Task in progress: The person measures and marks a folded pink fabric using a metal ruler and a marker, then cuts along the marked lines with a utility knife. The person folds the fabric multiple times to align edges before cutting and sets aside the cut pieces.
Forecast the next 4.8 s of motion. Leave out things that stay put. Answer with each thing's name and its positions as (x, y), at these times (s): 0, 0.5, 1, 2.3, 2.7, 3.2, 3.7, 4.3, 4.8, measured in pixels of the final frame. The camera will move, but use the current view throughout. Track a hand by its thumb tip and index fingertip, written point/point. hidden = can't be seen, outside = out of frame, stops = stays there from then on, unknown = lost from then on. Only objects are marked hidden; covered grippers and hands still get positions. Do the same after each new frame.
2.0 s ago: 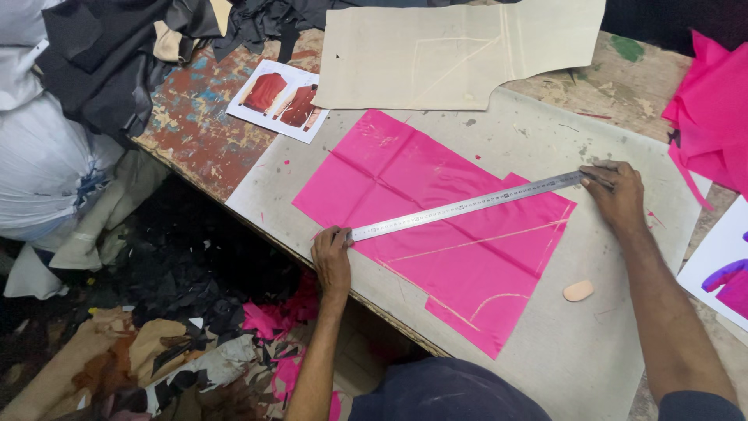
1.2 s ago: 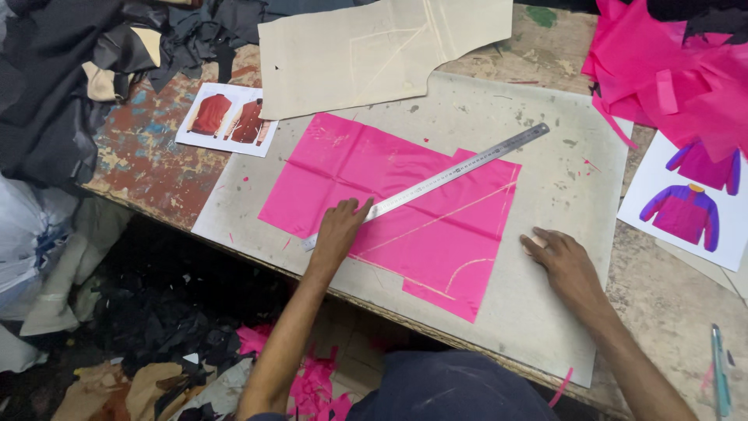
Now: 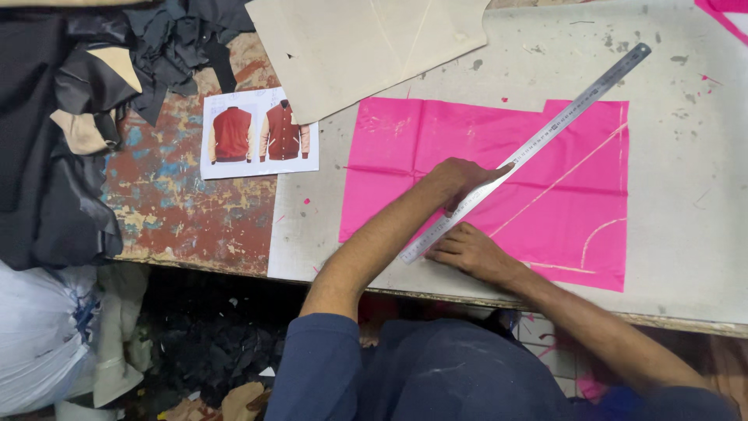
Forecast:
metal ruler: (525, 153) (523, 155) (523, 151) (513, 156) (519, 154) (505, 51) stops
teal utility knife: outside outside outside outside outside outside (608, 267) (590, 264) (585, 284)
left hand: (499, 187)/(501, 169) (467, 203)/(505, 166) (444, 200)/(495, 168) (456, 198)/(450, 187) (459, 188)/(458, 181) (447, 66)/(456, 52) (587, 244)/(618, 225) (593, 250)/(620, 239) (592, 240)/(620, 238)
right hand: (446, 261)/(428, 252) (456, 237)/(443, 231) (655, 71)/(638, 65) unknown

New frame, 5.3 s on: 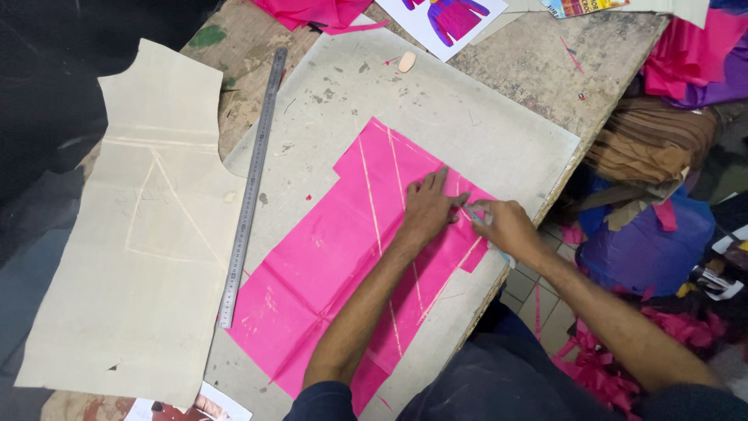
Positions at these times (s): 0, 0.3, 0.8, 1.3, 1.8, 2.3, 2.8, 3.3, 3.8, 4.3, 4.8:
metal ruler: (252, 186) (252, 186) (252, 186) (252, 186) (252, 186) (252, 186) (243, 179) (251, 194) (362, 252) (362, 263) (366, 257)
teal utility knife: (487, 232) (496, 237) (518, 208) (480, 231) (461, 235) (523, 160) (495, 275) (421, 380) (427, 386) (416, 398) (430, 406)
left hand: (457, 220)/(469, 197) (453, 220)/(465, 197) (444, 207)/(450, 175) (460, 256)/(421, 240) (452, 256)/(411, 241) (452, 257)/(411, 239) (237, 237)/(213, 230) (280, 238)/(274, 218) (397, 307)/(380, 273) (384, 264)/(370, 209) (382, 271)/(368, 204)
right hand: (472, 224)/(469, 205) (488, 243)/(478, 223) (531, 209)/(514, 200) (466, 239)/(453, 241) (450, 242)/(433, 249) (512, 165)/(489, 172) (495, 275)/(481, 259) (409, 380)/(406, 360) (412, 365)/(407, 375) (398, 373)/(394, 380) (411, 383)/(408, 396)

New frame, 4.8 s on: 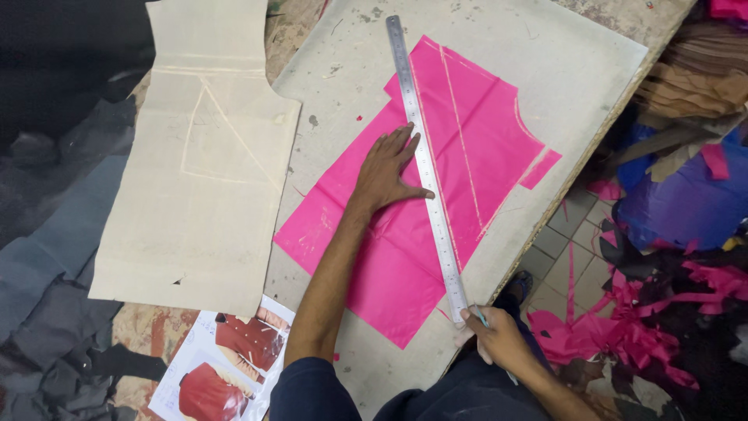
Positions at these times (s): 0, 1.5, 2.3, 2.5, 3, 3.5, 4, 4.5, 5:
metal ruler: (427, 171) (423, 168) (425, 167) (427, 171) (426, 174) (426, 174) (407, 169) (360, 145) (360, 145)
teal utility knife: (487, 327) (414, 74) (478, 304) (491, 327) (565, 112) (550, 39) stops
pink fabric with chalk lines: (421, 189) (421, 189) (421, 189) (421, 189) (421, 189) (474, 136) (460, 127) (467, 114) (485, 33)
large pink fabric offcut: hidden hidden hidden hidden (362, 227) (258, 219) (221, 215) stops
left hand: (433, 201)/(416, 135) (433, 177)/(416, 92) (427, 179)/(411, 94) (426, 174)/(408, 94) (336, 202)/(313, 198) (204, 194)/(166, 178) (398, 218)/(384, 214) (422, 132)/(385, 118) (421, 147)/(418, 138)
right hand: (465, 310)/(460, 324) (423, 80)/(417, 57) (475, 312)/(473, 279) (490, 339)/(480, 301) (555, 129)/(562, 115) (451, 67)/(457, 43) (426, 51)/(431, 43) (442, 28)/outside outside

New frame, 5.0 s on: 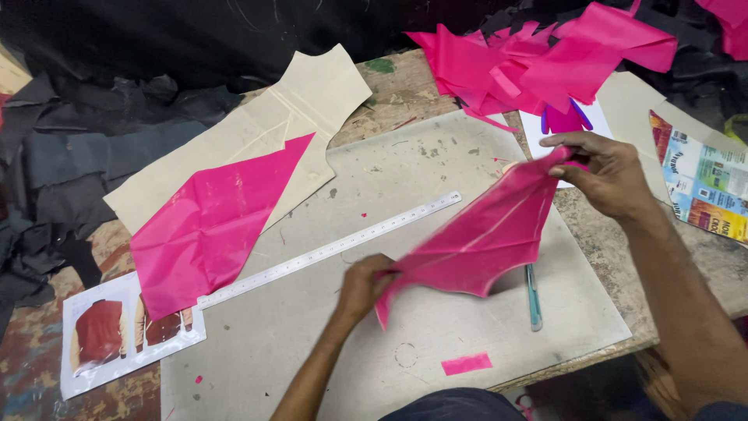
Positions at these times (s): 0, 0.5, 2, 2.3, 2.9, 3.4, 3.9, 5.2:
pink fabric with chalk lines: (482, 240) (399, 302) (411, 292) (411, 292) (399, 294) stops
left hand: (397, 279)/(400, 270) (346, 345)/(347, 339) (340, 320)/(327, 313) (341, 321)/(315, 298) (349, 339)/(348, 310) (368, 322)/(346, 310) (378, 304)/(322, 303) (376, 306)/(309, 305)
right hand: (549, 176)/(545, 148) (524, 311)/(502, 296) (494, 290)/(501, 278) (494, 292)/(503, 273) (503, 302)/(481, 289) (504, 320)/(465, 297) (509, 318)/(472, 295) (442, 365)/(431, 300)

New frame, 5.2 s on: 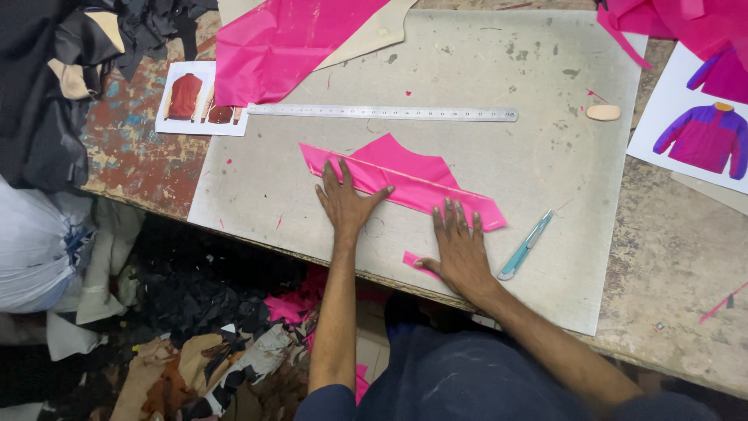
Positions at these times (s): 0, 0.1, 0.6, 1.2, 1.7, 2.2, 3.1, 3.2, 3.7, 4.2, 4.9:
teal utility knife: (526, 246) (526, 246) (526, 246) (526, 246) (539, 235) (482, 210) (495, 240) (510, 265) (513, 236) (483, 218) (508, 218)
left hand: (391, 189)/(338, 159) (384, 183)/(333, 158) (389, 176)/(372, 157) (460, 212)/(459, 193) (476, 225)/(460, 196) (480, 230)/(462, 195) (471, 224)/(462, 193) (471, 224)/(462, 194) (474, 225)/(461, 193) (476, 227)/(461, 195) (477, 226)/(454, 185)
right hand: (415, 263)/(439, 208) (416, 264)/(439, 210) (418, 261)/(438, 209) (440, 270)/(450, 228) (535, 255)/(550, 234) (495, 229)/(503, 218) (506, 261)/(511, 250) (526, 285)/(529, 278) (520, 255)/(533, 252) (494, 237)/(499, 236) (519, 241)/(522, 238)

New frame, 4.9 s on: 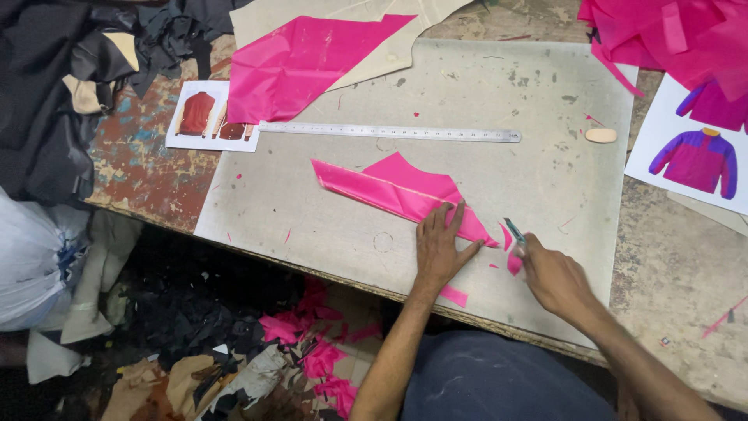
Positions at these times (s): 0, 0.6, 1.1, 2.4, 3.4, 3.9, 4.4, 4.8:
teal utility knife: (515, 234) (478, 227) (485, 228) (417, 166) (341, 195) (344, 195) (442, 148) (528, 194)
left hand: (482, 243)/(460, 203) (436, 225)/(419, 194) (395, 212)/(360, 190) (404, 213)/(360, 184) (405, 219)/(345, 201) (402, 221)/(337, 201) (399, 209)/(339, 190) (352, 191)/(328, 180)
right hand: (524, 257)/(526, 255) (469, 237)/(475, 220) (473, 239)/(482, 220) (425, 173)/(419, 165) (354, 192)/(342, 192) (365, 192)/(348, 188) (452, 159)/(449, 151) (484, 222)/(489, 195)

